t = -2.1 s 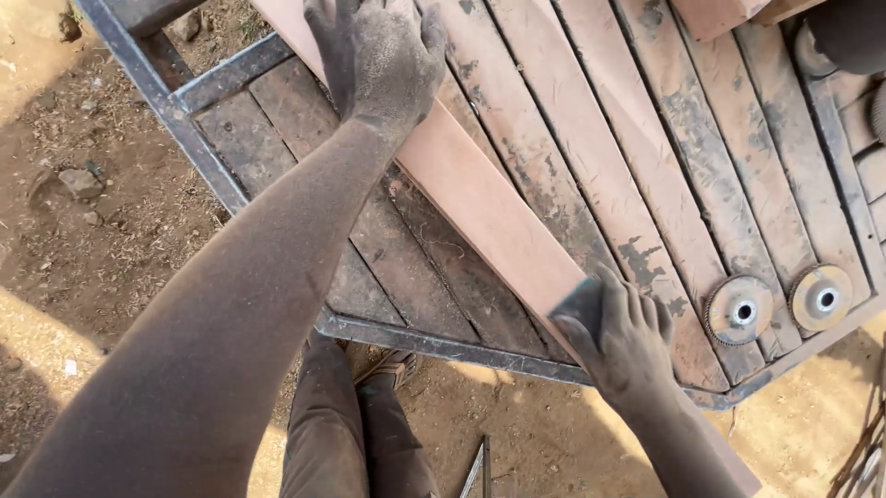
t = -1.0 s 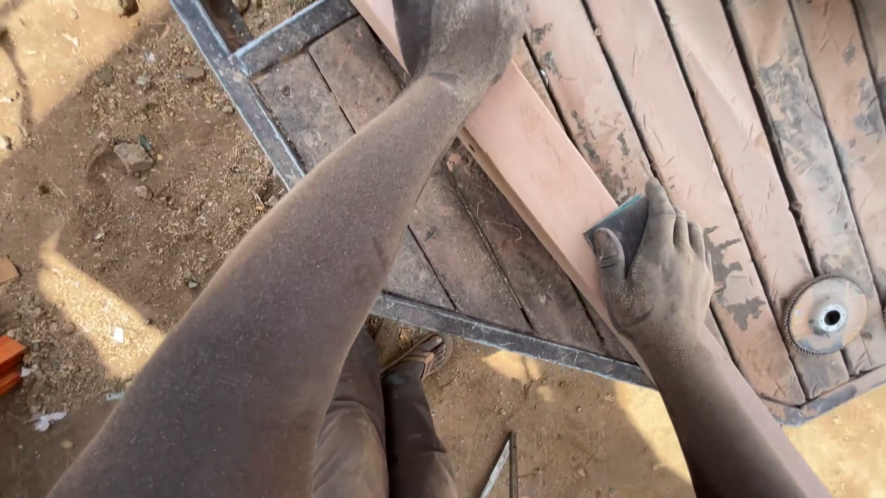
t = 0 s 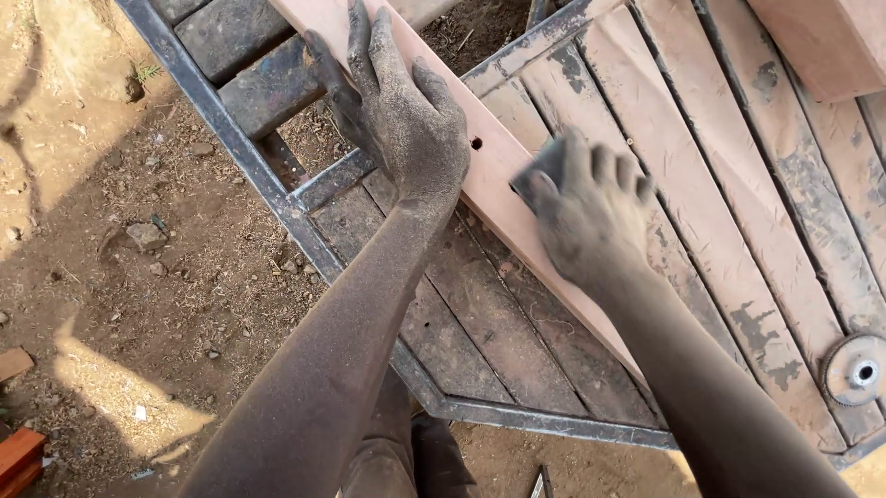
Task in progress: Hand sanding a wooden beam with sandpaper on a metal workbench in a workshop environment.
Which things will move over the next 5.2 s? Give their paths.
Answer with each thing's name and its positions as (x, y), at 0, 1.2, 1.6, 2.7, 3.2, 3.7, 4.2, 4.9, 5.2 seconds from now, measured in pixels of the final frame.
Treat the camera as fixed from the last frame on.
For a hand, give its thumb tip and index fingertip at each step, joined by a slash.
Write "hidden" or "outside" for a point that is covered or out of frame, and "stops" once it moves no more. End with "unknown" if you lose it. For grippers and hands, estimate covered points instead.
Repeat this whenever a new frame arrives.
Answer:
dark folded sandpaper: (544, 174) (651, 288) (664, 307) (660, 299) (590, 208) (729, 380) (509, 147) (452, 156) (563, 246)
left hand: (407, 68)/(378, 12) (481, 223)/(449, 188) (484, 221)/(450, 186) (487, 230)/(457, 193) (488, 225)/(451, 190) (487, 224)/(451, 190) (484, 234)/(458, 198) (476, 229)/(443, 192) (483, 234)/(449, 194)
right hand: (529, 173)/(564, 133) (635, 290)/(661, 274) (642, 300)/(668, 287) (643, 296)/(668, 290) (568, 207)/(589, 189) (712, 372)/(736, 371) (477, 149)/(515, 130) (443, 147)/(449, 133) (549, 261)/(562, 258)

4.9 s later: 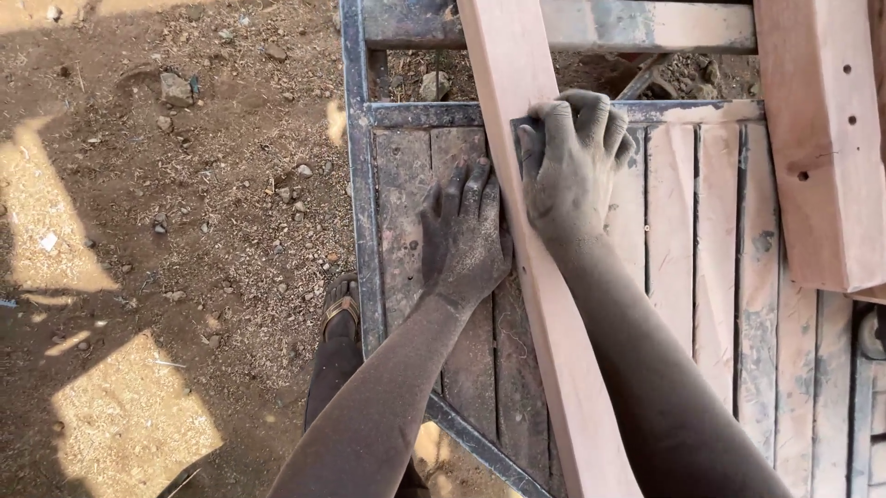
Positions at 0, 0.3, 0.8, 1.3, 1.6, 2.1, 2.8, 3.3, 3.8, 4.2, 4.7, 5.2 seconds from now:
dark folded sandpaper: (526, 138) (566, 266) (555, 178) (553, 157) (549, 216) outside (561, 136) outside outside (525, 116) (509, 70) outside
left hand: (501, 216)/(495, 169) (502, 226)/(499, 174) (502, 225)/(498, 172) (507, 217)/(498, 168) (515, 218)/(494, 166) (478, 216)/(495, 170) (474, 91)/(458, 85) (472, 87)/(451, 92) (471, 89)/(449, 92) (469, 80)/(448, 86) (465, 79)/(448, 82) (459, 72)/(450, 84)
right hand: (525, 125)/(534, 120) (549, 272)/(559, 276) (525, 167)/(534, 191) (529, 151)/(525, 168) (527, 223)/(522, 223) outside (528, 110)/(562, 100) outside outside (509, 110)/(553, 54) (496, 56)/(524, 4) outside

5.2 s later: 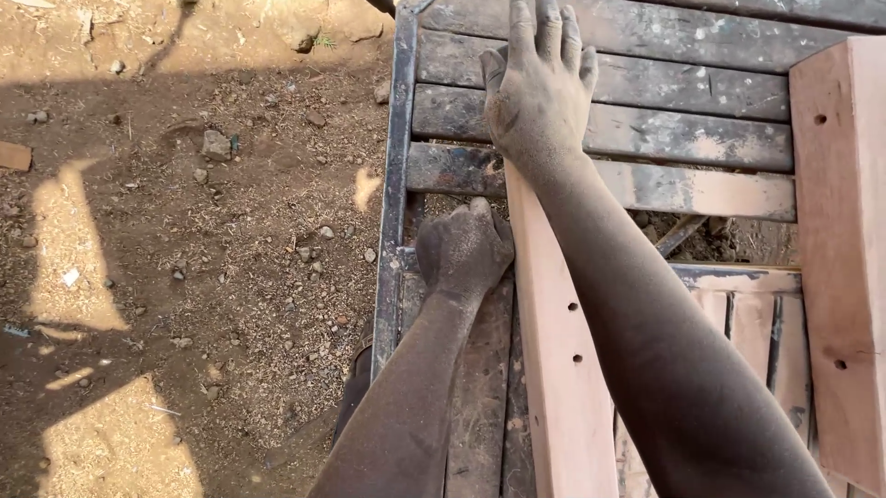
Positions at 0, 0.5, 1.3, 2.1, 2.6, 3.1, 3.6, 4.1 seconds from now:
dark folded sandpaper: (504, 61) (528, 115) (568, 95) (566, 145) (563, 120) (583, 262) (565, 256) (543, 52)
left hand: (494, 221)/(483, 227) (494, 209)/(486, 231) (500, 234)/(480, 229) (499, 240)/(480, 235) (495, 228)/(483, 232) (504, 231)/(480, 230) (493, 231)/(477, 233) (485, 219)/(480, 232)
right hand: (484, 56)/outside (526, 94)/(564, 42) (566, 42)/(642, 21) (564, 92)/(573, 113) (556, 62)/(566, 79) (563, 216)/(585, 213) (547, 222)/(585, 213) (518, 14)/(573, 25)

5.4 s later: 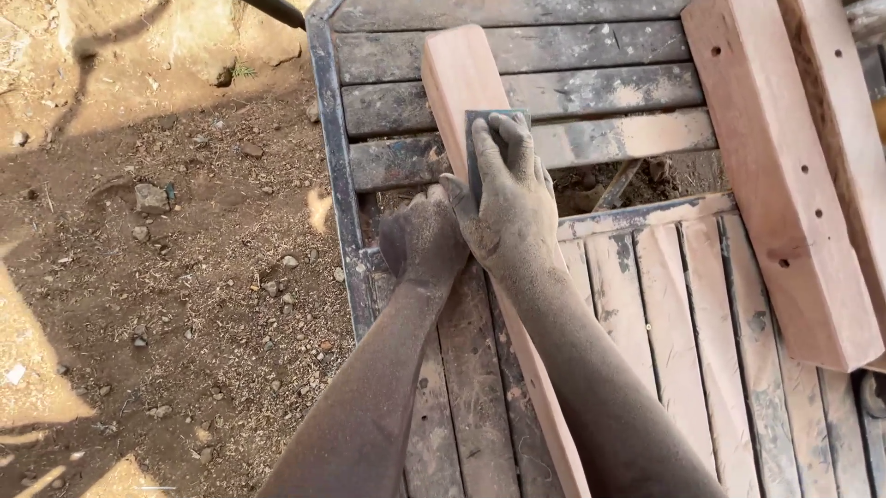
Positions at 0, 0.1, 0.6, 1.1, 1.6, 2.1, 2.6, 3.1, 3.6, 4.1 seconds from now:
dark folded sandpaper: (491, 144) (493, 147) (612, 468) outside outside outside (642, 459) outside outside outside
left hand: (464, 216)/(445, 210) (460, 199)/(448, 204) (527, 382)/(504, 338) (528, 390)/(504, 349) (525, 389)/(502, 352) (524, 385)/(505, 348) (530, 386)/(506, 349) (526, 394)/(519, 373) (531, 395)/(510, 358) (531, 396)/(509, 357)
right hand: (444, 174)/(480, 123) (444, 186)/(481, 123) outside/(591, 471) outside outside outside (620, 460)/(654, 428) outside (637, 494)/(665, 477) (630, 470)/(663, 466)

